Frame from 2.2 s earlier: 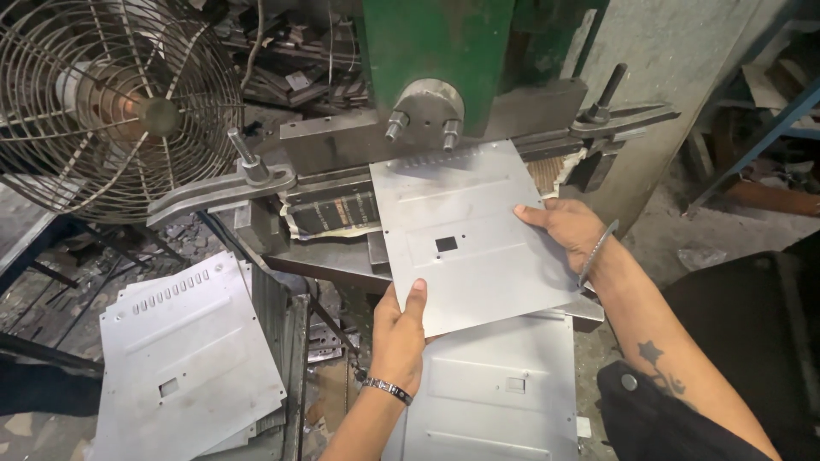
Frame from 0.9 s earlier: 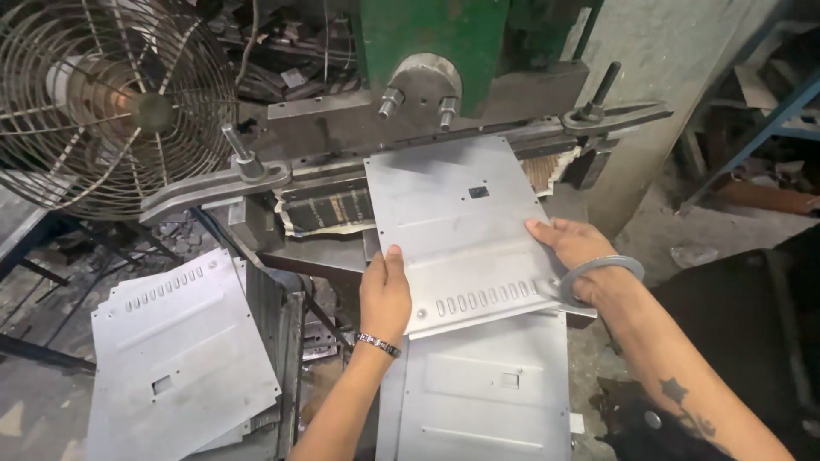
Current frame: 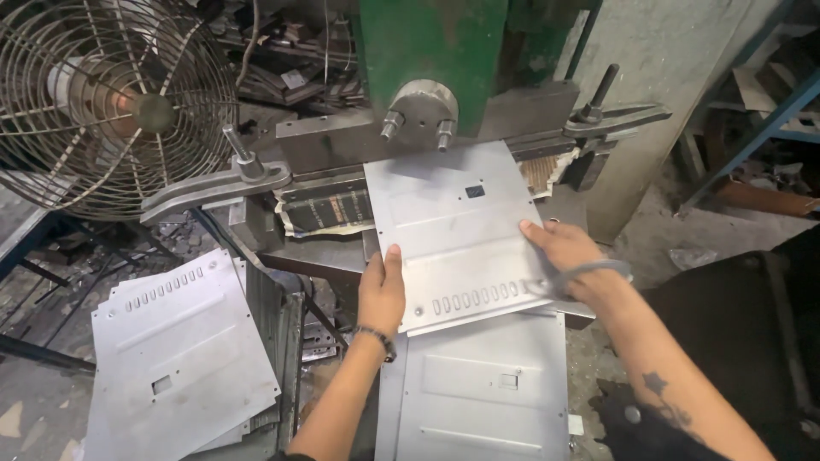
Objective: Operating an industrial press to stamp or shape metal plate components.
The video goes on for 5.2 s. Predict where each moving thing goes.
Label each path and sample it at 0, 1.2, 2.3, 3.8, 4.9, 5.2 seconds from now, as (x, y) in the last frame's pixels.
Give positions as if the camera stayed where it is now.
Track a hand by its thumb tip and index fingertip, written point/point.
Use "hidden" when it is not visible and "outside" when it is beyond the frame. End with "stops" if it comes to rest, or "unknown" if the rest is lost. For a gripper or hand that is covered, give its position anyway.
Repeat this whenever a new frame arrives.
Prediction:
vented metal plate: (456, 236) (449, 372) (452, 378) (462, 367) (445, 378) (445, 378)
stack of metal plates: (479, 392) (452, 381) (453, 383) (462, 371) (443, 383) (443, 383)
left hand: (393, 252)/(399, 259) (391, 337)/(377, 331) outside/(310, 451) (424, 311)/(414, 331) unknown
right hand: (527, 228)/(523, 238) (517, 348)/(523, 344) (518, 350)/(519, 351) (528, 343)/(522, 352) (570, 344)/(587, 335) (514, 339)/(497, 337)

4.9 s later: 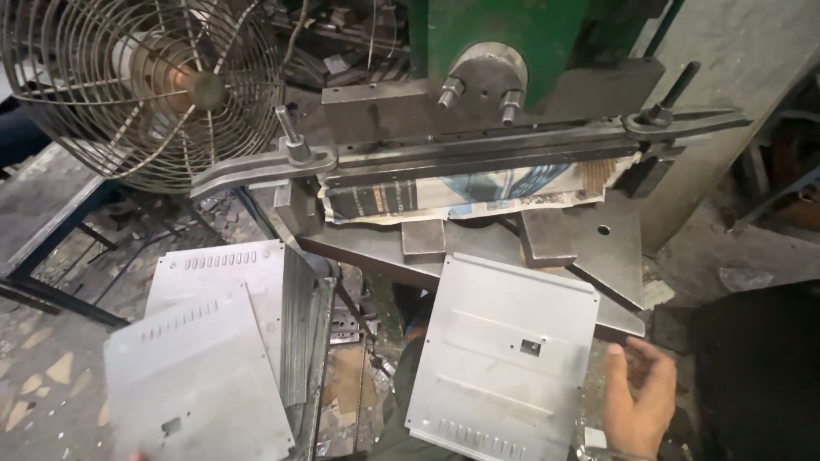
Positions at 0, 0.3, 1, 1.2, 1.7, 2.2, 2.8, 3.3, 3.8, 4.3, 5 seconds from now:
vented metal plate: hidden hidden (512, 232) (512, 232) (512, 261) (506, 290) (505, 225) (505, 225) (511, 229) (495, 364) (492, 368)
right hand: (611, 349)/(630, 342) (554, 339)/(535, 335) (572, 227)/(567, 239) (572, 226)/(567, 239) (562, 223)/(584, 169) (552, 278)/(556, 267) (567, 215)/(569, 226) (567, 213)/(576, 224) (587, 224)/(582, 230) (532, 371)/(582, 356) (562, 303)/(602, 290)

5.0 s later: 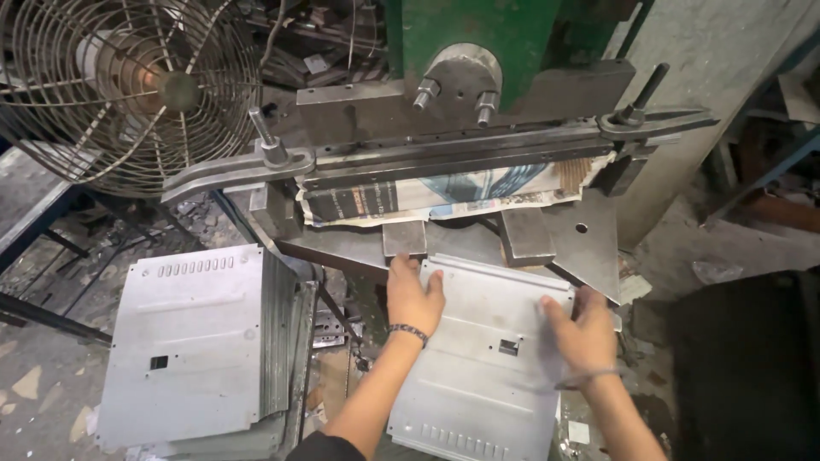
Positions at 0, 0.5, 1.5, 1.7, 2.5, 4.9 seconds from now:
stack of metal plates: (482, 366) (490, 361) (479, 413) (458, 418) (476, 403) hidden
left hand: (438, 274)/(409, 254) (448, 282)/(423, 262) (405, 390)/(358, 338) (381, 405)/(363, 338) (419, 382)/(401, 363) (362, 453)/(370, 447)
right hand: (550, 299)/(588, 286) (553, 301)/(584, 291) (564, 428)/(610, 399) (568, 457)/(564, 427) (534, 415)/(533, 399) unknown

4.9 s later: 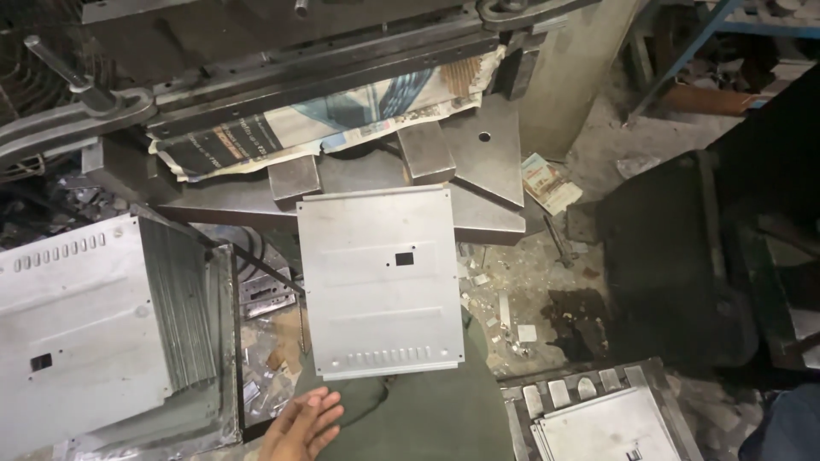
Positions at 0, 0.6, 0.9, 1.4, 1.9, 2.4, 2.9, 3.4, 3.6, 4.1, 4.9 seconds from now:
vented metal plate: (70, 336) (70, 336) (70, 336) (70, 336) (70, 336) (113, 333) (165, 394) (357, 175) (384, 150) (388, 146) (380, 154)
vented metal plate: (381, 282) (381, 282) (381, 282) (373, 279) (349, 282) (407, 277) (383, 278) (253, 314) stops
left hand: (312, 401)/(322, 393) (310, 394)/(322, 386) (298, 386)/(306, 378) (322, 287)/(327, 289) (324, 282)/(334, 287) outside (73, 447)/outside (281, 199)/(305, 197) (316, 163)/(337, 181) (314, 159)/(337, 168) (344, 224)/(351, 213)

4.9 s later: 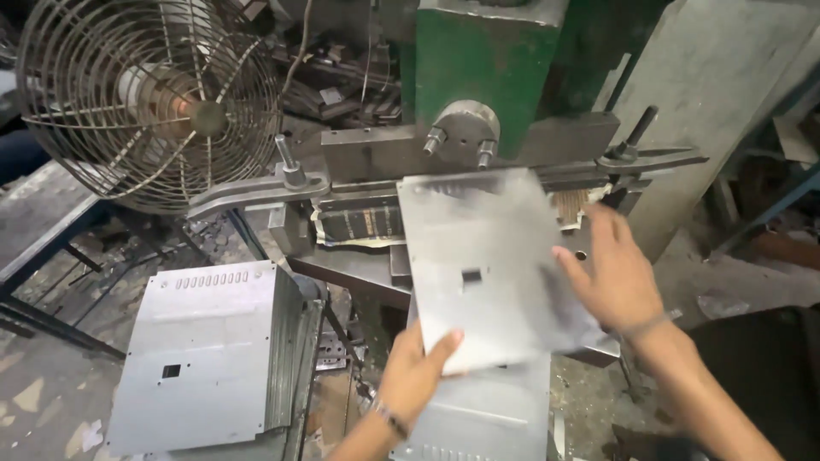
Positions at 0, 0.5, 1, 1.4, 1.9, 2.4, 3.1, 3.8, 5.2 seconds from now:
vented metal plate: (495, 269) (476, 318) (488, 255) (488, 256) (486, 256) (471, 370) (484, 386) (473, 387) hidden
left hand: (453, 323)/(454, 312) (384, 265)/(345, 231) (426, 244)/(433, 250) (425, 245)/(433, 253) (424, 250)/(431, 250) (409, 360)/(392, 334) (423, 372)/(431, 385) (409, 370)/(417, 368) (105, 316)/(88, 331)
right hand: (552, 258)/(575, 225) (520, 300)/(521, 295) (548, 251)/(542, 266) (545, 251)/(540, 264) (549, 250)/(547, 255) (547, 391)/(576, 380) (542, 394)/(533, 402) (531, 405)/(518, 396) unknown

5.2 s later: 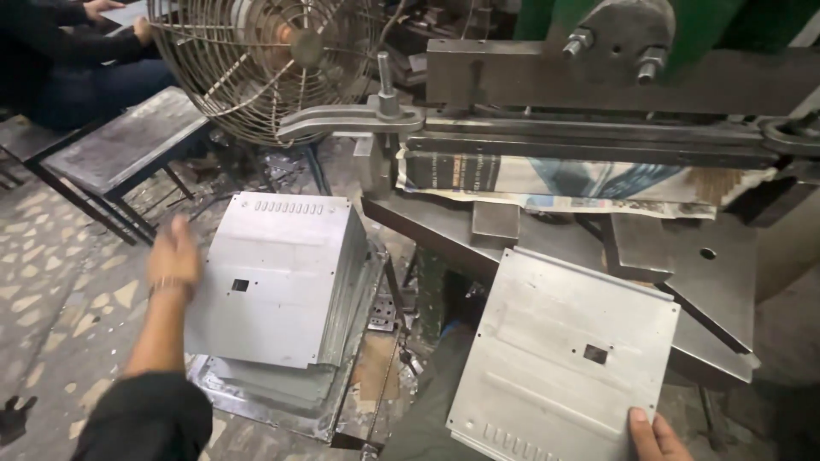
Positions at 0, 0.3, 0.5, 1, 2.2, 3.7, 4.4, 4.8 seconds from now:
vented metal plate: hidden (564, 360) (567, 367) (576, 392) (576, 392) (576, 392) (576, 392) hidden
vented metal plate: (266, 279) (271, 333) (271, 364) (575, 231) (609, 240) (601, 225) (604, 249) (561, 369)
left hand: (196, 226)/(180, 239) (214, 366)/(151, 387) (202, 393)/(216, 400) (496, 229)/(511, 237) (554, 288)/(548, 271) (514, 201)/(514, 231) (531, 252)/(526, 229) (493, 347)/(487, 336)

